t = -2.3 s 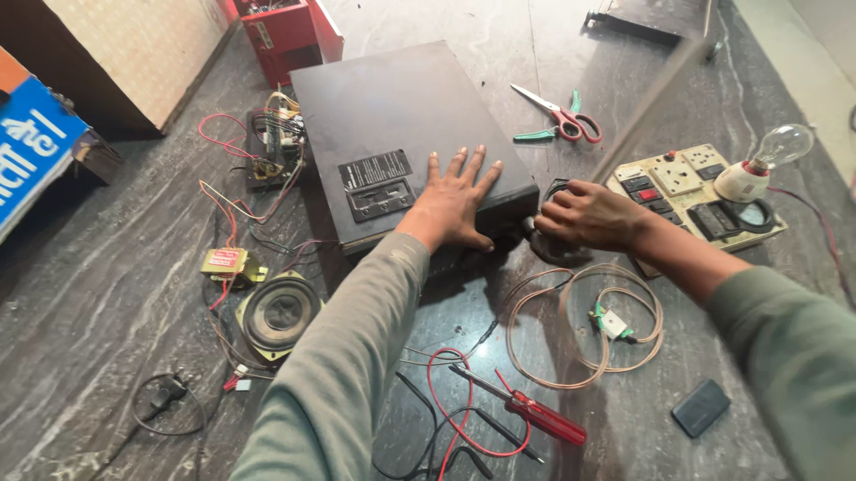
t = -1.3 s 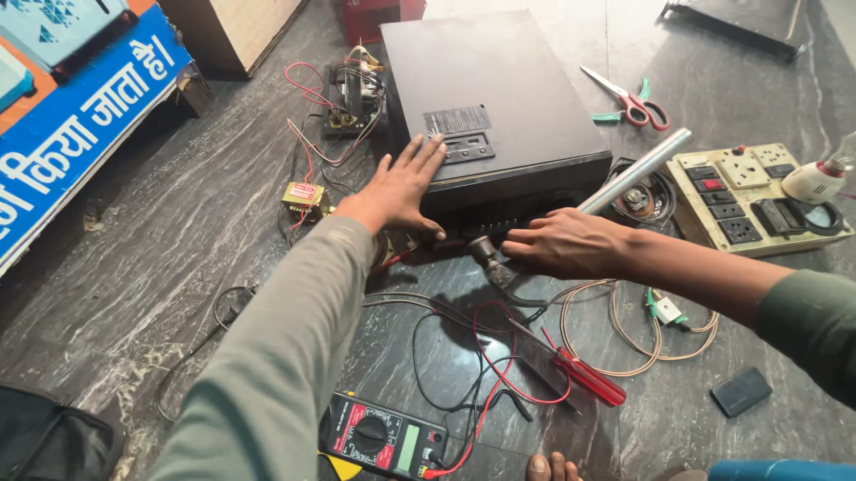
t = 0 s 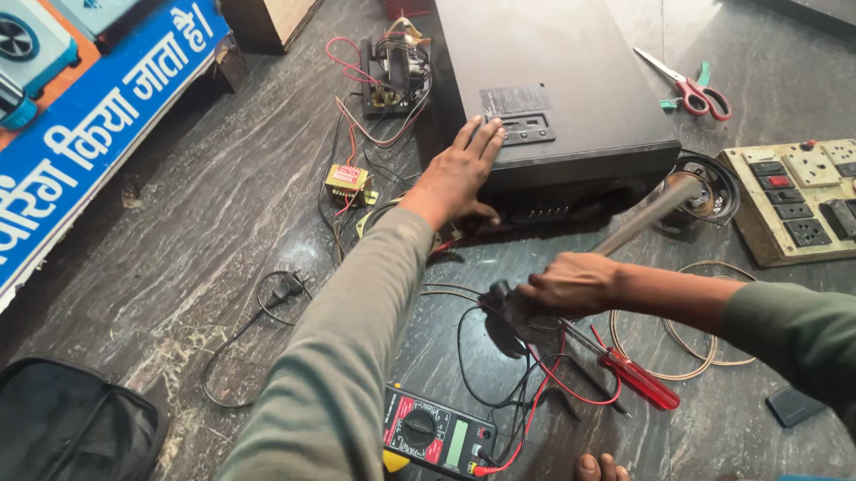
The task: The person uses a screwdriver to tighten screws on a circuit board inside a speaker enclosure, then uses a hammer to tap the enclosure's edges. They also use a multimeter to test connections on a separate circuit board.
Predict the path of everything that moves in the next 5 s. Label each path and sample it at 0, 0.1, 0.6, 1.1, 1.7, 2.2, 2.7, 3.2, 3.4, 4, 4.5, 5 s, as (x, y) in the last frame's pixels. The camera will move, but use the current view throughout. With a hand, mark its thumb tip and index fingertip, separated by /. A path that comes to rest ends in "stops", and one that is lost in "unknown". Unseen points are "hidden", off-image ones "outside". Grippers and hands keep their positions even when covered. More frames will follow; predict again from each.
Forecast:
claw hammer with metal handle: (588, 261) (581, 255) (577, 225) (565, 216) (561, 213) (564, 221) (623, 235) (676, 215) (722, 201) (715, 196) (672, 266) (673, 262)
left hand: (489, 219)/(501, 128) (495, 217)/(503, 129) (497, 210)/(506, 130) (511, 163)/(507, 133) (488, 209)/(504, 129) (491, 203)/(506, 127) (479, 202)/(494, 142) (579, 210)/(599, 115) (568, 206)/(594, 118) (566, 205)/(588, 117) (537, 181)/(578, 138) (499, 205)/(479, 155)
right hand: (552, 302)/(531, 285) (543, 297)/(530, 283) (535, 261)/(548, 263) (516, 258)/(531, 255) (503, 261)/(519, 253) (510, 260)/(527, 255) (565, 283)/(582, 276) (615, 285)/(627, 278) (618, 243)/(638, 245) (623, 248)/(642, 244) (611, 269)/(632, 274) (607, 207)/(625, 192)

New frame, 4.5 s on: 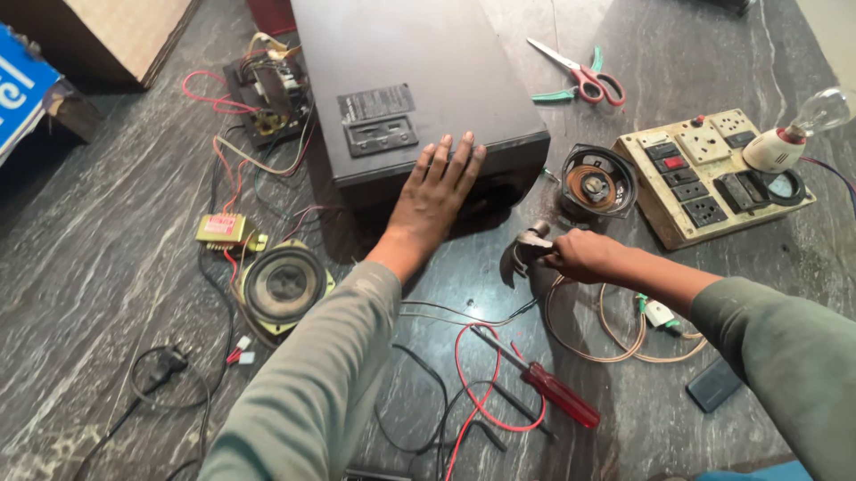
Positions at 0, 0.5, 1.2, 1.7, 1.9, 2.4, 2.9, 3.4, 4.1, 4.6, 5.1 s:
black speaker enclosure: (417, 100) (417, 100) (440, 117) (445, 117) (444, 117) (440, 91) (436, 90) (434, 93) (442, 97) (470, 139) (507, 176)
left hand: (454, 189)/(482, 142) (418, 220)/(383, 175) (360, 220)/(363, 226) (368, 234)/(369, 231) (379, 250)/(370, 229) (383, 237)/(373, 199) (360, 224)/(360, 207) (372, 172)/(365, 160) (353, 139)/(346, 133) (418, 225)/(395, 200) (445, 269)/(431, 235)
right hand: (546, 261)/(568, 262) (532, 201)/(547, 182) (546, 161)/(534, 167) (552, 169)/(546, 179) (554, 174)/(545, 183) (523, 199)/(516, 197) (426, 172)/(420, 112) (506, 167)/(490, 111) (536, 82)/(568, 111) (579, 125)/(607, 153) (615, 165)/(643, 183)

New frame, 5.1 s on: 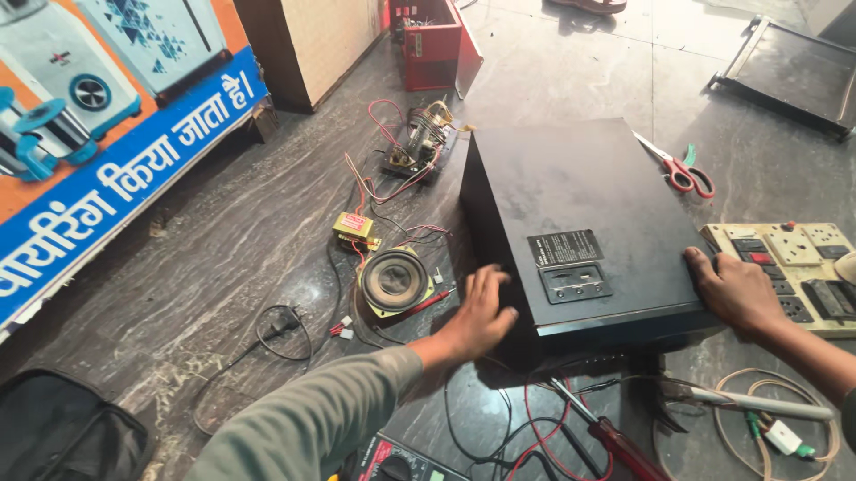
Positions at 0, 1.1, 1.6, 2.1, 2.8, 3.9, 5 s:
black speaker enclosure: (582, 240) (556, 231) (544, 227) (547, 222) (538, 232) (588, 177) (586, 185)
left hand: (511, 310)/(503, 276) (451, 146)/(441, 137) (408, 142)/(413, 156) (400, 173)/(398, 173) (451, 65)/(410, 90) (507, 92)/(436, 76) (480, 75)/(447, 55)
right hand: (693, 253)/(720, 278) (643, 237)/(682, 225) (710, 231)/(689, 237) (734, 273)/(680, 254) (693, 273)/(652, 272) (681, 247)/(666, 247) (646, 259)/(637, 273)

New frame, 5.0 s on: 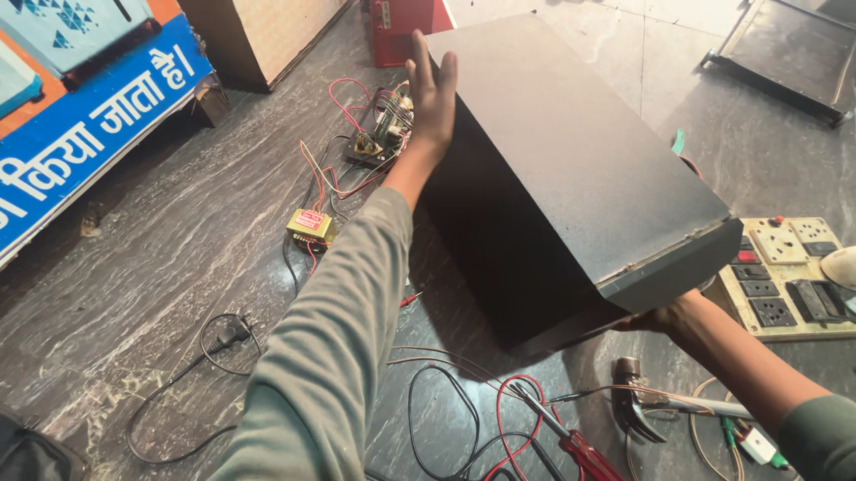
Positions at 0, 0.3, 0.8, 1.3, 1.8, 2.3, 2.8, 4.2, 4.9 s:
black speaker enclosure: (562, 187) (554, 164) stops
speaker driver with yellow-green frame: (370, 285) (370, 285) (370, 285) (353, 268) (343, 273) (351, 269) (355, 266) (439, 316) (474, 284)
left hand: (455, 54)/(419, 30) (412, 155)/(393, 136) (406, 314)/(377, 236) (387, 296)/(401, 247) (389, 283)/(404, 249) (358, 279)/(343, 252) (360, 312)/(350, 283) (348, 329)/(336, 313) (322, 474)/(347, 409)
right hand: (628, 252)/(619, 266) (750, 156)/(711, 155) (464, 190)/(470, 126) (506, 163)/(517, 104) (533, 208)/(522, 154) (480, 274)/(467, 255) (448, 288)/(400, 261) (442, 375)/(453, 364) (481, 331)/(455, 308)

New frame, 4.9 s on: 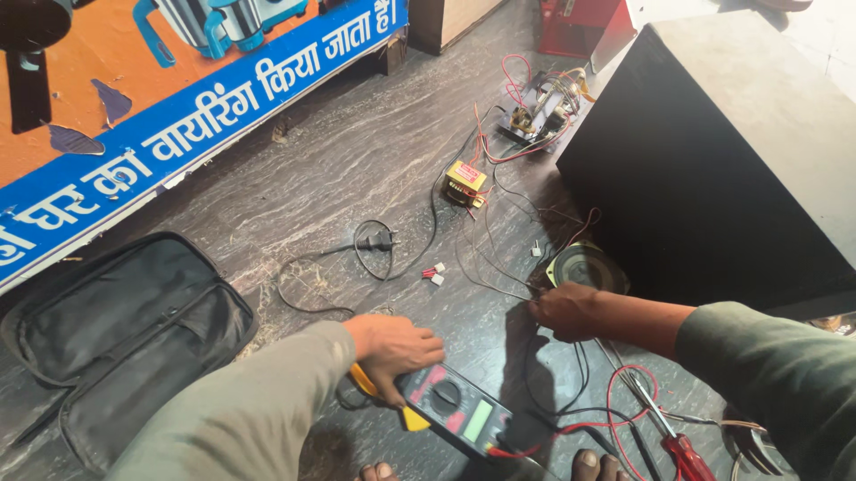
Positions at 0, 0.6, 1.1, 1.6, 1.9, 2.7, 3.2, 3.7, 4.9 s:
speaker driver with yellow-green frame: (586, 274) (581, 261) (577, 248) stops
clamp multimeter with yellow jaws: (444, 394) (292, 319) (244, 283) stops
red and black test leads: (602, 422) (602, 422) (602, 422) (428, 311) (398, 309) (421, 324) (309, 402) (213, 316) (238, 270)
left hand: (393, 405)/(425, 357) (255, 323)/(300, 279) (429, 317)/(414, 301) (410, 305)/(415, 299) (362, 309)/(366, 298) (436, 281)/(434, 293) (248, 341)/(256, 338) (361, 366)/(354, 369) (455, 97)/(441, 96)
right hand: (557, 329)/(535, 300) (577, 291)/(577, 274) (580, 278)/(549, 250) (475, 347)/(451, 330) (446, 332)/(424, 298) (424, 248)/(407, 232) (489, 227)/(505, 223) (455, 231)/(456, 223) (548, 222)/(538, 194)

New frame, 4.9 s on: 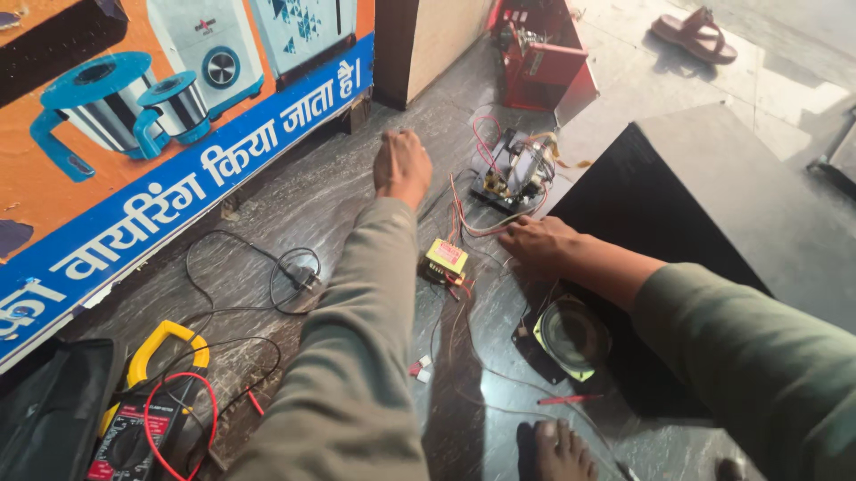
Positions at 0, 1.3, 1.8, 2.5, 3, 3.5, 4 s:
circuit board on black panel: (516, 171) (513, 171) (510, 193) (512, 190) (505, 187) (507, 182) (492, 176)
left hand: (420, 147)/(406, 144) (458, 150)/(452, 144) (468, 163)/(465, 161) (481, 137)/(478, 136) (482, 149)/(476, 148) (498, 152)/(487, 134) (466, 152)/(459, 149)
right hand: (521, 273)/(508, 244) (468, 195)/(471, 163) (551, 183)/(563, 182) (546, 212)/(558, 219) (509, 216)/(521, 215) (515, 214)/(528, 193) (516, 213)/(521, 196)

